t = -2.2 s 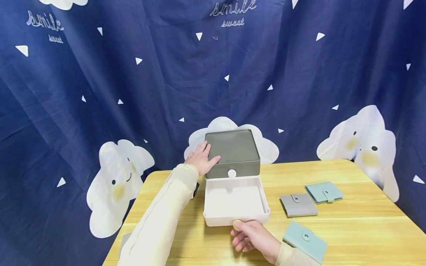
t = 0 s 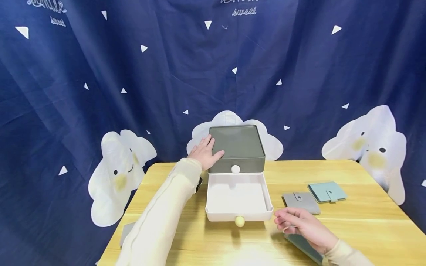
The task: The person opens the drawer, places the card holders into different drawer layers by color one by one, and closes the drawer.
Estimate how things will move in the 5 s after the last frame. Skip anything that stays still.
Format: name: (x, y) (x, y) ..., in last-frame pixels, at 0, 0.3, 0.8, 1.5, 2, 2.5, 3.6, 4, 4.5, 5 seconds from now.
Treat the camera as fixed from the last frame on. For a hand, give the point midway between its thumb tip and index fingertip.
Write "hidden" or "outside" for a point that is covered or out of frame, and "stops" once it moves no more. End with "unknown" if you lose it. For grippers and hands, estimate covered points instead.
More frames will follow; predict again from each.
teal card holder: (327, 192) (327, 192) (327, 192) (327, 192) (327, 192) (327, 192) (327, 193) (328, 194) (334, 193) (338, 192)
right hand: (277, 216) (291, 201) (327, 188) (345, 182) (346, 187) (341, 189) (333, 197) (335, 195) (338, 194) (347, 188)

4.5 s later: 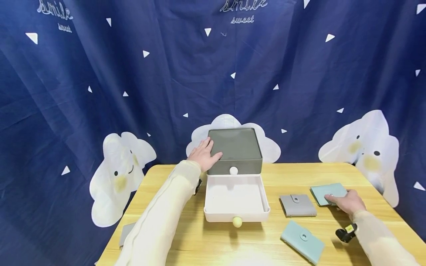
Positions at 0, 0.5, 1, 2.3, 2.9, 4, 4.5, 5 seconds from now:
teal card holder: (329, 194) (333, 193) (334, 193) (306, 181) (284, 184) (248, 190) (235, 193) (224, 193)
right hand: (334, 196) (342, 190) (336, 192) (319, 178) (293, 179) (254, 182) (238, 187) (228, 187)

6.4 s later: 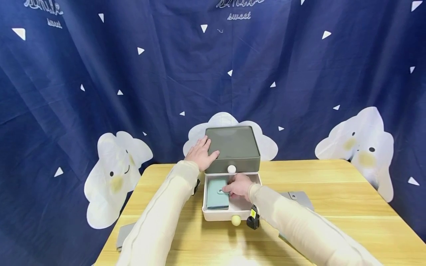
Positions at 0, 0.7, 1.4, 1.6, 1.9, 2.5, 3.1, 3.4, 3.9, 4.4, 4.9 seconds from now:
right hand: (223, 190) (230, 184) (280, 182) (298, 186) (314, 192) (324, 197) (327, 201) (325, 205) (316, 216) (307, 223) (298, 227)

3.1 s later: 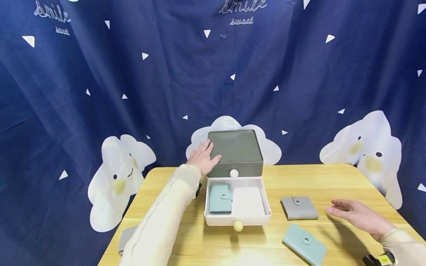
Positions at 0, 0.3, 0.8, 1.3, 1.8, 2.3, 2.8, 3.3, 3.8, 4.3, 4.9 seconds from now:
right hand: (332, 207) (330, 211) (320, 222) (311, 230) (302, 233) (299, 238) (297, 241) (301, 234) (305, 226) (306, 236) (306, 239)

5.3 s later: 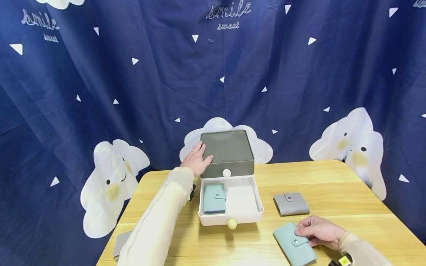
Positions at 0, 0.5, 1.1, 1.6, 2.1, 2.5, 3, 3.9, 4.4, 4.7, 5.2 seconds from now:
teal card holder: (295, 245) (294, 233) (293, 214) (285, 203) (269, 194) (257, 194) (246, 194) (236, 197) stops
right hand: (297, 235) (297, 223) (298, 207) (289, 195) (272, 186) (260, 185) (249, 187) (240, 190) (242, 189) stops

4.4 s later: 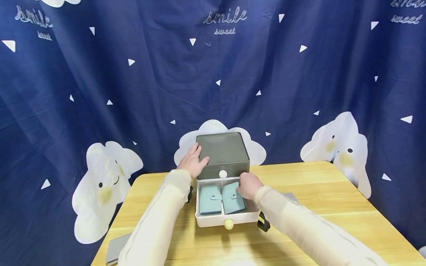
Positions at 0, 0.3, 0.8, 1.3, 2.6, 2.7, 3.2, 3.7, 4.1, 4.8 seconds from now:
right hand: (238, 189) (239, 188) (239, 188) (236, 191) (230, 228) (230, 231) (231, 238) (228, 232) (227, 230) (226, 229)

